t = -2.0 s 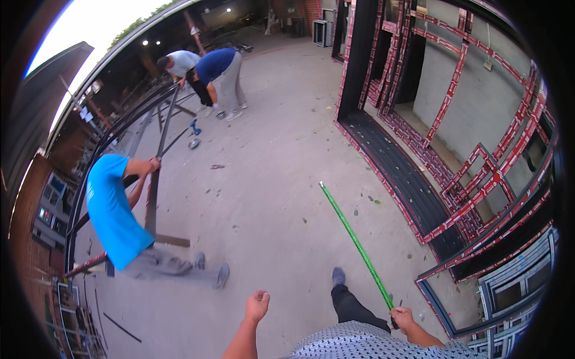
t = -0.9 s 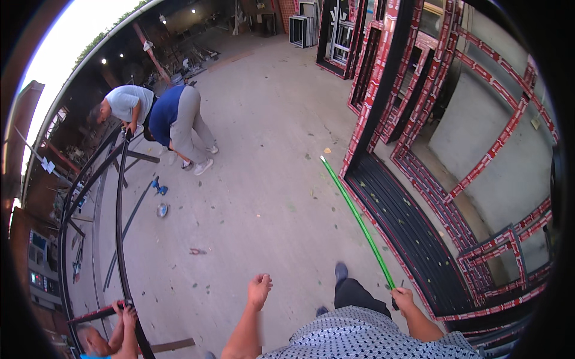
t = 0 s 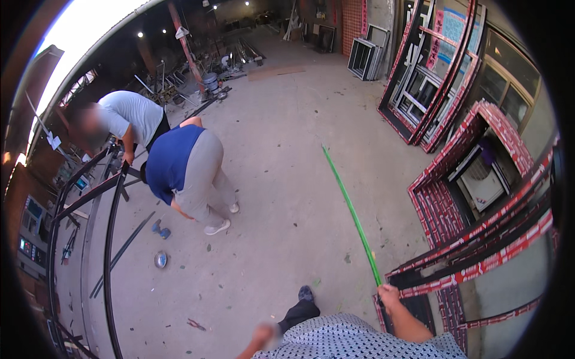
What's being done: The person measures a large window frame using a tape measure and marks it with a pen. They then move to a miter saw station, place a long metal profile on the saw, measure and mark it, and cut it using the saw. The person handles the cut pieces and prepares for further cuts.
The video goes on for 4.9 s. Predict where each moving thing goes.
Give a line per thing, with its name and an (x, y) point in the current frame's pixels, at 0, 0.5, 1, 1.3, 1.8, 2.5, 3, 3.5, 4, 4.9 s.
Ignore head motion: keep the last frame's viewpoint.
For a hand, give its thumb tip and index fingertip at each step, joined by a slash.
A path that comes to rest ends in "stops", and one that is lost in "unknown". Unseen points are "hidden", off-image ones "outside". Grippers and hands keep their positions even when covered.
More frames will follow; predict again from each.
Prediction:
green tape measure: (354, 217) (353, 194) (307, 95) (315, 107) (314, 103) (277, 70) (287, 70) (265, 50) (275, 57) (251, 52)
black marking pen: hidden hidden (341, 122) (341, 124) (318, 96) (298, 74) (300, 70) (282, 51) (285, 53) (268, 46)
left hand: (276, 328)/(272, 328) (268, 225)/(266, 226) (271, 207)/(270, 207) (267, 155)/(267, 158) (262, 118)/(262, 121) (258, 101)/(257, 103) (254, 76)/(255, 77) (252, 72)/(253, 73) (247, 56)/(248, 58) (250, 57)/(250, 59)
right hand: (380, 288)/(379, 289) (372, 246)/(372, 249) (336, 127)/(336, 130) (334, 128)/(334, 130) (326, 119)/(327, 121) (298, 75)/(299, 76) (298, 71)/(299, 72) (281, 53)/(281, 54) (282, 55)/(282, 55) (267, 47)/(268, 48)

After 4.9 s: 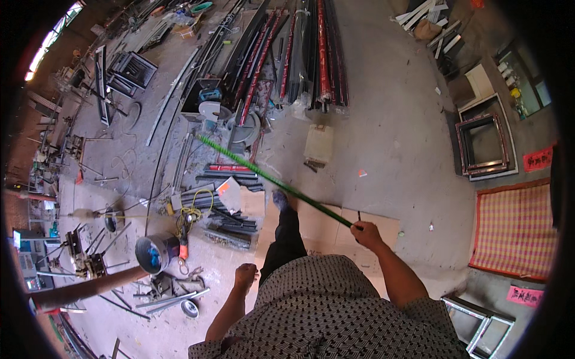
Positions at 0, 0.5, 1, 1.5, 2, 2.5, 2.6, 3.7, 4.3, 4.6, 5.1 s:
green tape measure: (279, 184) (252, 147) (242, 139) (255, 137) (262, 149) (251, 149) (249, 149) (254, 155) (270, 161) stops
black marking pen: (359, 216) (330, 141) (288, 98) (275, 100) (270, 121) (257, 121) hidden hidden hidden hidden hidden
left hand: (254, 266)/(256, 267) (217, 160)/(221, 163) (252, 192)/(256, 196) (255, 143)/(256, 146) (258, 151)/(258, 154) (247, 154)/(248, 160) (247, 154)/(249, 160) (239, 150)/(237, 154) (246, 162)/(246, 166) (262, 160)/(261, 162) (266, 164)/(265, 165)
right hand: (350, 227)/(352, 230) (326, 151)/(329, 152) (284, 101)/(288, 101) (274, 102)/(277, 101) (270, 123)/(272, 123) (258, 125)/(257, 126) (258, 125)/(256, 126) (273, 125)/(271, 126) (279, 132)/(276, 130) stops

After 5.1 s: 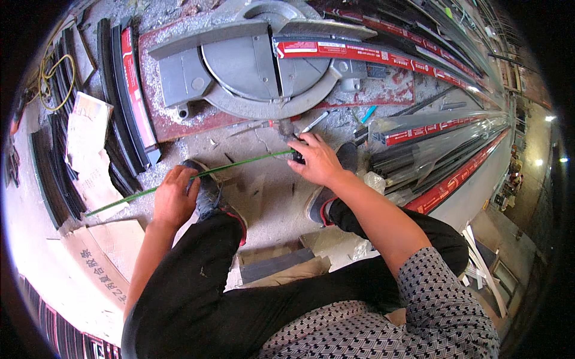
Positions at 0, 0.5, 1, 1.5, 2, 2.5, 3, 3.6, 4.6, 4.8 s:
long dark metal profile with red film: (395, 59) (399, 65) (402, 77) (409, 93) (386, 93) (375, 99) (375, 101) (375, 107) (364, 101) (365, 105)
left hand: (196, 181)/(194, 174) (200, 174)/(198, 169) (199, 177)/(197, 174) (197, 171)/(197, 169) (173, 144)/(184, 146) (139, 143)/(159, 133) (149, 145)/(165, 130) (151, 149)/(168, 136) (147, 148)/(167, 130) (152, 148)/(167, 136)
right hand: (292, 161)/(293, 144) (368, 68)/(370, 43) (374, 74)/(365, 51) (368, 97)/(370, 77) (318, 111)/(324, 85) (264, 130)/(268, 98) (262, 139)/(263, 105) (257, 154)/(249, 112) (253, 147)/(248, 108) (256, 137)/(260, 99)

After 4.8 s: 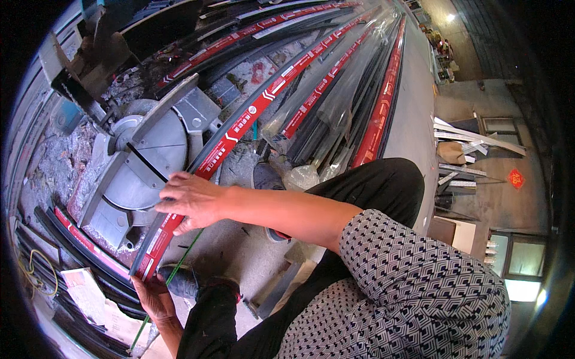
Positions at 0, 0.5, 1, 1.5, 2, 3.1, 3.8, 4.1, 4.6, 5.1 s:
long dark metal profile with red film: (244, 121) (261, 97) (266, 91) (250, 109) (256, 99) (273, 65) (229, 101) (219, 111) (226, 109) (226, 109)
long dark metal profile with red film: (316, 92) (319, 81) (323, 79) (319, 87) (323, 79) (347, 93) (320, 123) (287, 147) (263, 158) (239, 130)
left hand: (129, 282)/(132, 266) (132, 281)/(137, 268) (128, 279)/(137, 277) (129, 284)/(134, 273) (127, 280)/(133, 271) (98, 248)/(108, 250) (105, 241)/(116, 243) (103, 249)/(107, 265) (201, 247)/(173, 225) (150, 243)/(136, 228)
right hand: (176, 229)/(156, 205) (282, 132)/(288, 138) (273, 126)/(276, 132) (275, 129)/(278, 130) (278, 123)/(279, 127) (203, 208)/(199, 213) (195, 248)/(192, 257) (194, 240)/(191, 248) (164, 271)/(162, 272) (186, 220)/(181, 205)

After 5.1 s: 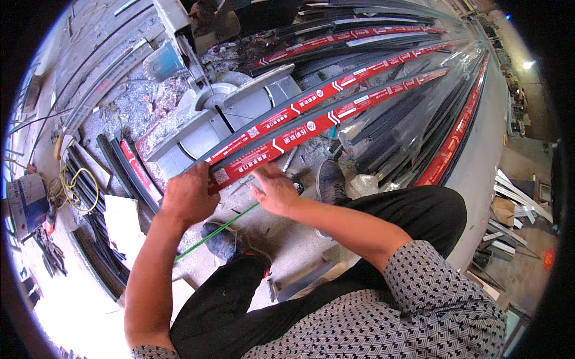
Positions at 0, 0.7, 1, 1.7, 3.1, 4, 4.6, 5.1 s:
long dark metal profile with red film: (328, 90) (321, 99) (256, 168) (275, 156) (359, 89) stops
long dark metal profile with red film: (328, 119) (305, 122) (299, 125) (306, 125) (260, 160) (262, 163) (258, 167) (304, 139)
left hand: (213, 192)/(205, 175) (207, 182)/(199, 169) (207, 182)/(197, 170) (212, 185)/(202, 172) (168, 211)/(180, 192) (175, 214)/(185, 197) (175, 215)/(185, 200) (168, 221)/(179, 204)
right hand: (251, 187)/(252, 173) (253, 150)/(245, 137) (272, 168)/(265, 153) (287, 157)/(285, 137) (310, 112)/(307, 119) (306, 123)/(306, 132) (308, 130)/(306, 133) (292, 143)/(294, 145)

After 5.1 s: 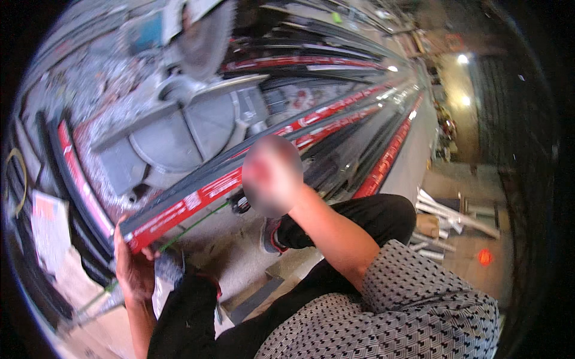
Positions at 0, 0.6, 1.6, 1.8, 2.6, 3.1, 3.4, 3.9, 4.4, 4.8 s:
long dark metal profile with red film: (279, 157) (290, 153) (235, 179) (235, 179) (257, 169) (252, 165) (240, 150) (208, 140) (150, 171) (152, 174)
left hand: (117, 236)/(126, 214) (118, 238)/(124, 218) (126, 228)/(142, 207) (126, 228)/(142, 207) (139, 223)/(145, 225) (91, 244)/(95, 235) (66, 254)/(67, 242) (44, 265)/(45, 251) (52, 256)/(44, 249) (56, 253)/(46, 247)
right hand: (256, 158)/(258, 161) (256, 157)/(255, 161) (276, 143)/(268, 149) (275, 143)/(269, 149) (287, 141)/(277, 142) (277, 143)/(268, 144) (240, 137)/(234, 140) (189, 137)/(188, 144) (202, 129)/(196, 131) (205, 128)/(195, 131)

